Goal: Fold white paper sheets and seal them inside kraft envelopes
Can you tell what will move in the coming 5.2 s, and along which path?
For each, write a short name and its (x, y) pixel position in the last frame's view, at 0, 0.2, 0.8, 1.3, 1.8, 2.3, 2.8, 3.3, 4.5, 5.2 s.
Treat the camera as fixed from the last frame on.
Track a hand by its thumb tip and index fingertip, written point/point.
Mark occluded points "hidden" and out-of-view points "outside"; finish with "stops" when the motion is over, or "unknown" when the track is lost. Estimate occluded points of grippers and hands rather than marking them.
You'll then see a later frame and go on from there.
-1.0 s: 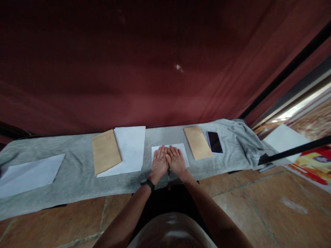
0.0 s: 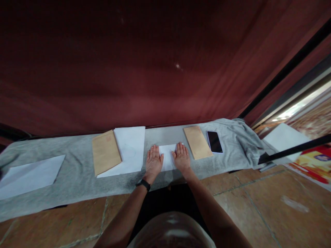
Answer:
left hand: (162, 155)/(157, 147) (161, 156)/(156, 148) (159, 161)/(154, 152) (167, 171)/(168, 159) (170, 178)/(173, 168) (173, 181)/(175, 168) (175, 173)/(176, 161) (173, 162)/(172, 150) (171, 170)/(174, 160) (170, 179)/(173, 168)
right hand: (173, 152)/(178, 144) (174, 153)/(180, 145) (178, 160)/(183, 151) (173, 169)/(173, 159) (178, 173)/(178, 162) (179, 173)/(179, 162) (178, 173)/(178, 162) (178, 173)/(178, 162) (178, 172)/(179, 162) (174, 171)/(173, 162)

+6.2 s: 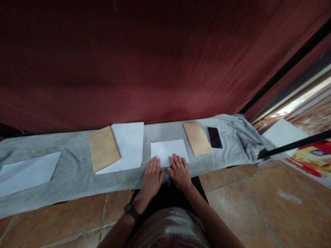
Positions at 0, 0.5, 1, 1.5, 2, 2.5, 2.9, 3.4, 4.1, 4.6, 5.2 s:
left hand: (161, 173)/(160, 160) (157, 170)/(153, 158) (170, 163)/(168, 152) (161, 158)/(156, 149) (161, 158)/(156, 149) (168, 157)/(164, 147) (170, 156)/(168, 146) (167, 155)/(163, 145) (164, 153)/(158, 144) (158, 156)/(154, 148) (166, 160)/(166, 151)
right hand: (169, 169)/(170, 158) (177, 168)/(179, 157) (177, 168)/(180, 157) (178, 167)/(180, 157) (165, 158)/(166, 150) (169, 158)/(167, 149) (171, 158)/(168, 148) (171, 156)/(171, 147) (176, 157)/(180, 148) (181, 161)/(184, 151) (171, 161)/(172, 152)

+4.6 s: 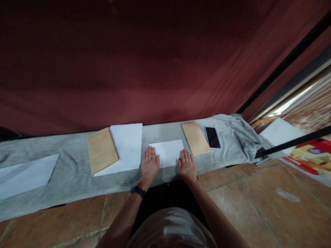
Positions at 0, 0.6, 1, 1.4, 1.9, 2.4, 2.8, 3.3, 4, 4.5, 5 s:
left hand: (157, 157)/(153, 148) (165, 161)/(165, 151) (160, 159)/(156, 150) (165, 156)/(162, 147) (166, 154)/(165, 145) (163, 154)/(164, 145) (162, 152)/(159, 144) (159, 153)/(154, 145) (170, 162)/(169, 152) (163, 162)/(160, 152) (162, 163)/(158, 153)
right hand: (180, 161)/(182, 151) (170, 161)/(171, 153) (175, 161)/(179, 151) (176, 161)/(180, 150) (175, 158)/(178, 150) (166, 151)/(166, 144) (169, 150)/(171, 142) (175, 152)/(180, 144) (179, 159)/(182, 149) (180, 160)/(183, 150) (179, 164)/(181, 153)

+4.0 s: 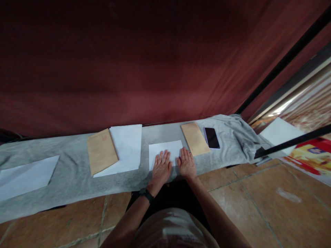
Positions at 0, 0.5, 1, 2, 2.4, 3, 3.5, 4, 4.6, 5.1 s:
folded white paper sheet: (167, 154) (167, 154) (167, 154) (167, 154) (167, 154) (167, 154) (166, 152) (157, 147) (156, 154) (168, 156)
left hand: (169, 163)/(169, 153) (162, 162)/(159, 152) (161, 164)/(157, 154) (171, 156)/(169, 147) (163, 155)/(159, 146) (157, 164)/(152, 154) (157, 164)/(153, 155) (156, 154)/(161, 149) (157, 159)/(159, 155) (157, 159)/(156, 158)
right hand: (178, 159)/(182, 149) (179, 160)/(182, 151) (179, 164)/(181, 154) (175, 168)/(177, 156) (174, 167)/(177, 156) (182, 156)/(184, 152) (182, 151)/(181, 154) (163, 160)/(160, 157) (178, 157)/(172, 160) (183, 158)/(184, 158)

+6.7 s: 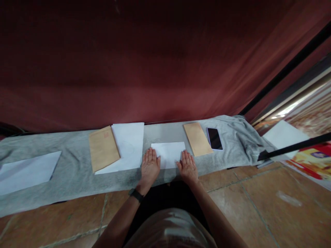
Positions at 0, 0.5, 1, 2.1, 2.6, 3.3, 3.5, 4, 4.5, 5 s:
left hand: (158, 159)/(155, 150) (167, 152)/(167, 144) (163, 148)/(162, 144) (149, 165)/(150, 161) (157, 159)/(157, 159) (157, 155)/(155, 148) (157, 155)/(155, 147) (168, 163)/(170, 153) (164, 163)/(164, 152) (161, 162)/(158, 152)
right hand: (178, 163)/(183, 152) (173, 164)/(174, 154) (176, 166)/(176, 156) (183, 173)/(174, 165) (180, 160)/(178, 158) (179, 157)/(180, 150) (179, 157)/(180, 150) (168, 160)/(167, 150) (166, 164)/(168, 153) (174, 165)/(177, 154)

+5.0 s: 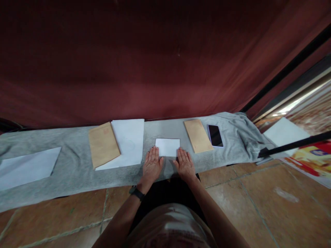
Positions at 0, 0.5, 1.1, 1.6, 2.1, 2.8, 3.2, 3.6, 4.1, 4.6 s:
left hand: (161, 159)/(158, 148) (177, 156)/(178, 147) (168, 149)/(165, 140) (165, 150)/(166, 141) (166, 149)/(164, 140) (164, 149)/(159, 140) (164, 148)/(159, 140) (161, 152)/(156, 143) (179, 157)/(177, 148) (169, 151)/(166, 142)
right hand: (174, 161)/(177, 150) (177, 161)/(177, 151) (176, 160)/(178, 150) (166, 151)/(168, 144) (169, 150)/(173, 141) (174, 151)/(178, 142) (176, 154)/(179, 145) stops

